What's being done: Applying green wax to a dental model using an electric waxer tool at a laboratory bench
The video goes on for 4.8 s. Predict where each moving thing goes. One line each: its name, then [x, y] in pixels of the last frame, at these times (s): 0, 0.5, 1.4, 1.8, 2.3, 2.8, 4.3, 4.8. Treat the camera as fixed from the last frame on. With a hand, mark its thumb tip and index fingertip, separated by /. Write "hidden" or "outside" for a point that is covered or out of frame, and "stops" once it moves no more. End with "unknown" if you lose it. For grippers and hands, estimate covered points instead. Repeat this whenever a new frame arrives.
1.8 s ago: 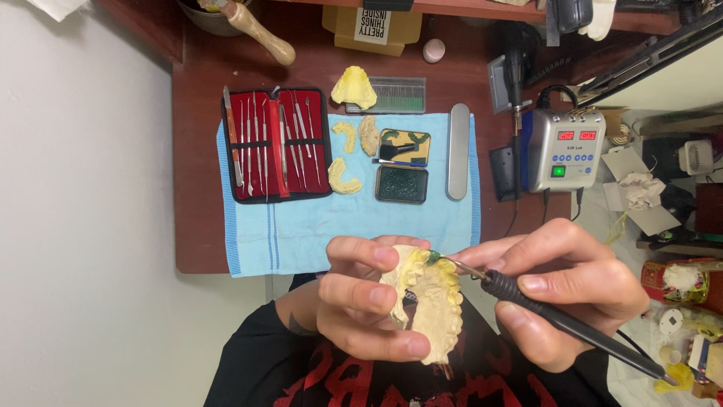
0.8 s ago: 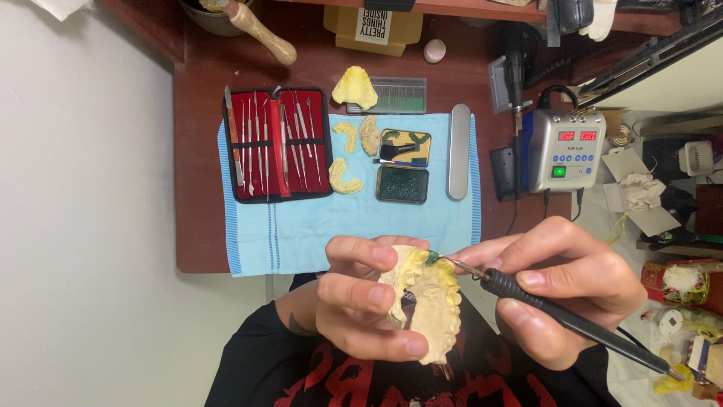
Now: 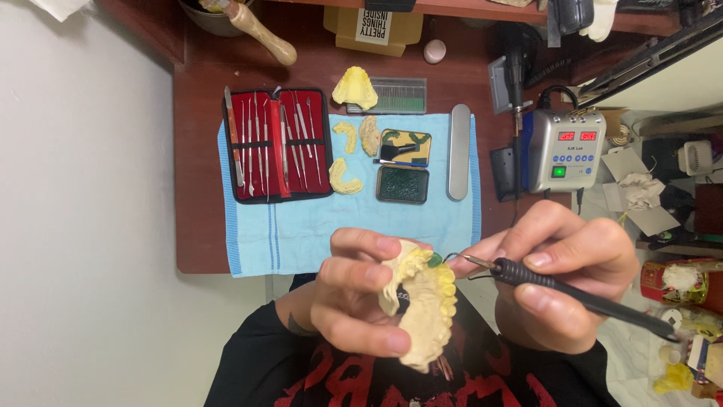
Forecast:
plaster dental model with green wax: [424, 305] [398, 296] [405, 298] [402, 299] [398, 299] [395, 296] [403, 298] [412, 310]
black electric waxer pen: [565, 292] [574, 299] [579, 305] [580, 307] [576, 311] [574, 305] [570, 304] [568, 309]
left hand: [434, 335]/[405, 344] [378, 331]/[368, 285] [378, 334]/[373, 290] [373, 335]/[372, 290] [369, 329]/[368, 287] [369, 326]/[364, 282] [374, 339]/[376, 289] [384, 347]/[387, 339]
right hand: [529, 288]/[543, 265] [530, 295]/[539, 279] [527, 303]/[544, 288] [532, 307]/[543, 291] [524, 309]/[536, 294] [524, 304]/[533, 289] [521, 303]/[532, 287] [533, 307]/[542, 286]

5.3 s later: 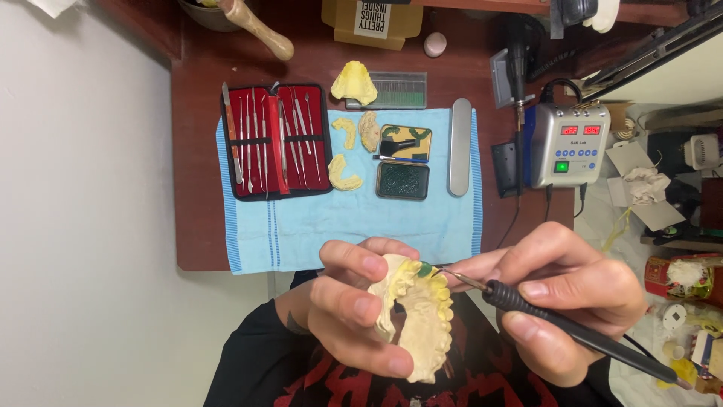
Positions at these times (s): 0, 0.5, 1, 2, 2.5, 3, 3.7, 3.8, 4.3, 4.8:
left hand: [418, 359]/[403, 371] [423, 360]/[411, 367] [427, 352]/[417, 369] [431, 353]/[417, 366] [431, 351]/[417, 363] [430, 347]/[416, 359] [429, 346]/[411, 359] [432, 349]/[413, 360] [432, 346]/[416, 364] [430, 345]/[415, 368]
right hand: [520, 313]/[541, 294] [511, 305]/[529, 288] [520, 301]/[536, 284] stops

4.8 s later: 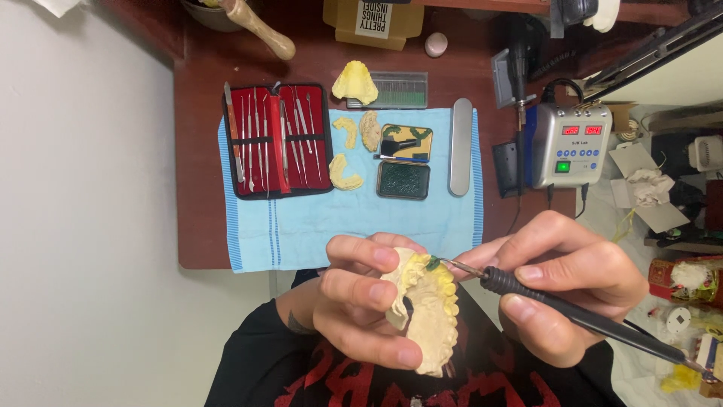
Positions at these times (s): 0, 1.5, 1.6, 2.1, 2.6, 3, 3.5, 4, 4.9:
plaster dental model with green wax: [428, 309] [422, 309] [421, 308] [400, 301] [404, 300] [404, 302] [400, 302] [398, 300] [382, 285]
black electric waxer pen: [563, 308] [565, 310] [566, 309] [579, 297] [579, 300] [578, 304] [578, 305] [572, 304] [568, 243]
left hand: [430, 339]/[415, 362] [420, 342]/[402, 352] [426, 332]/[402, 347] [371, 347]/[364, 313] [380, 340]/[371, 309] [375, 347]/[371, 310] [369, 343]/[365, 310] [372, 343]/[362, 310] [359, 312]/[342, 280]
right hand: [516, 294]/[533, 277] [516, 299]/[532, 281] [518, 299]/[532, 280] [537, 297]/[544, 277] [530, 297]/[542, 282] [526, 302]/[539, 285] [528, 302]/[540, 288] [521, 301]/[534, 284] [527, 235]/[543, 220]

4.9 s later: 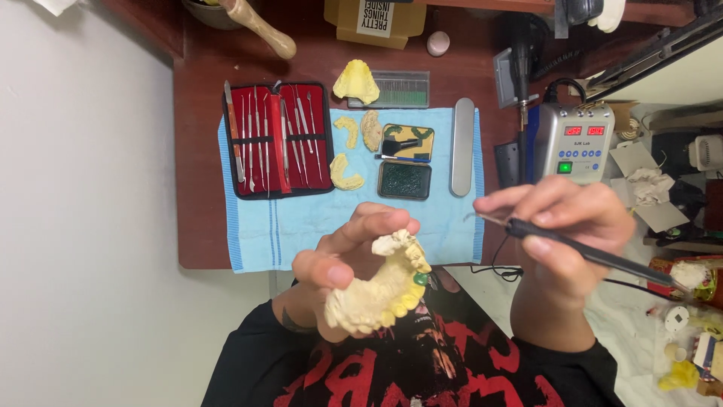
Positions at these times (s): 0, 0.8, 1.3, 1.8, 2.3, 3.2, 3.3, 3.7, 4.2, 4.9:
plaster dental model with green wax: [386, 287] [418, 296] [433, 313] [437, 301] [370, 257] [358, 164] [366, 166] [374, 181] [391, 182] [379, 193]
black electric waxer pen: [574, 245] [589, 338] [574, 338] [563, 313] [516, 199] [445, 198] stops
left hand: [362, 314]/[347, 283] [421, 333]/[387, 313] [428, 358]/[414, 365] [436, 346]/[427, 355] [406, 292]/[350, 298] [349, 207]/[327, 132] [363, 207]/[339, 126] [374, 228]/[356, 142] [377, 226]/[363, 157] [365, 186]/[348, 153]
right hand: [532, 237]/[548, 221] [550, 329]/[574, 306] [528, 327]/[555, 302] [515, 300]/[540, 281] [477, 174]/[494, 173] [419, 187]/[427, 181] stops

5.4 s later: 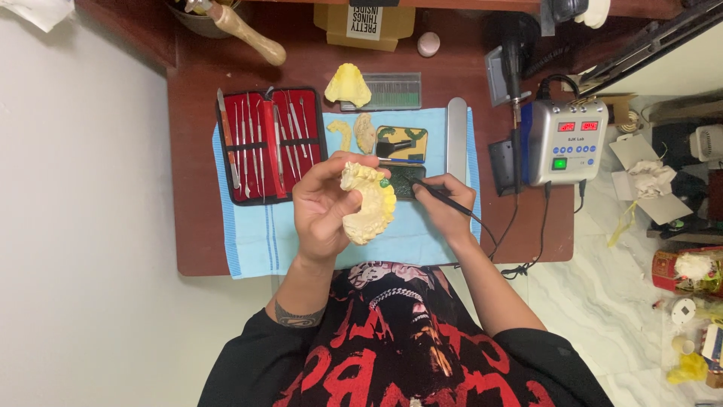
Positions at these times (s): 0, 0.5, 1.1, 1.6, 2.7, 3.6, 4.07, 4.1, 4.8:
plaster dental model with green wax: [371, 202] [370, 204] [369, 204] [368, 205] [372, 204] [425, 328] stops
black electric waxer pen: [443, 197] [442, 197] [442, 197] [443, 197] [448, 197] [559, 334] [565, 350] stops
left hand: [358, 193]/[347, 159] [358, 196]/[347, 162] [357, 197]/[350, 162] [354, 197]/[347, 164] [363, 198]/[361, 165] [409, 318]/[388, 288] [417, 307]/[396, 282] [417, 302]/[396, 281] [415, 311]/[394, 281]
right hand: [415, 185]/[423, 180] [416, 184]/[423, 181] [415, 185]/[424, 180] [416, 185]/[423, 180] [420, 186]/[427, 181] [519, 321]/[545, 305] [520, 345]/[548, 322] [520, 350]/[547, 323] [502, 318]/[539, 319]

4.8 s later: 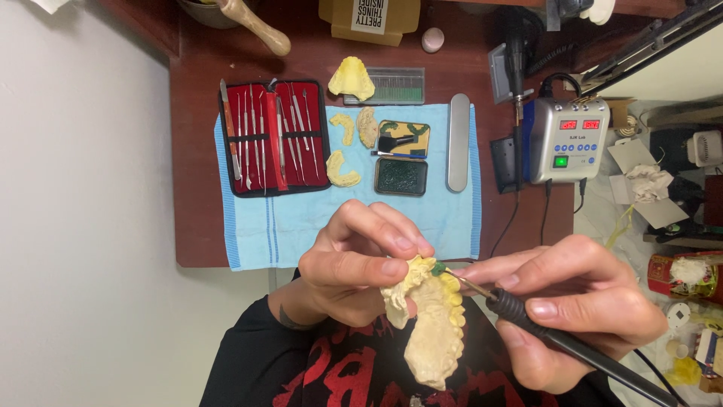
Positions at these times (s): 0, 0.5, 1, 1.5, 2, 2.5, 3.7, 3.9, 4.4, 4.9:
black electric waxer pen: [564, 341] [559, 340] [561, 339] [562, 339] [564, 330] [559, 326] stops
right hand: [506, 312]/[543, 312] [500, 317]/[538, 311] [507, 318]/[544, 310] [504, 312]/[542, 311] [517, 320]/[545, 303] [507, 313]/[538, 296] stops

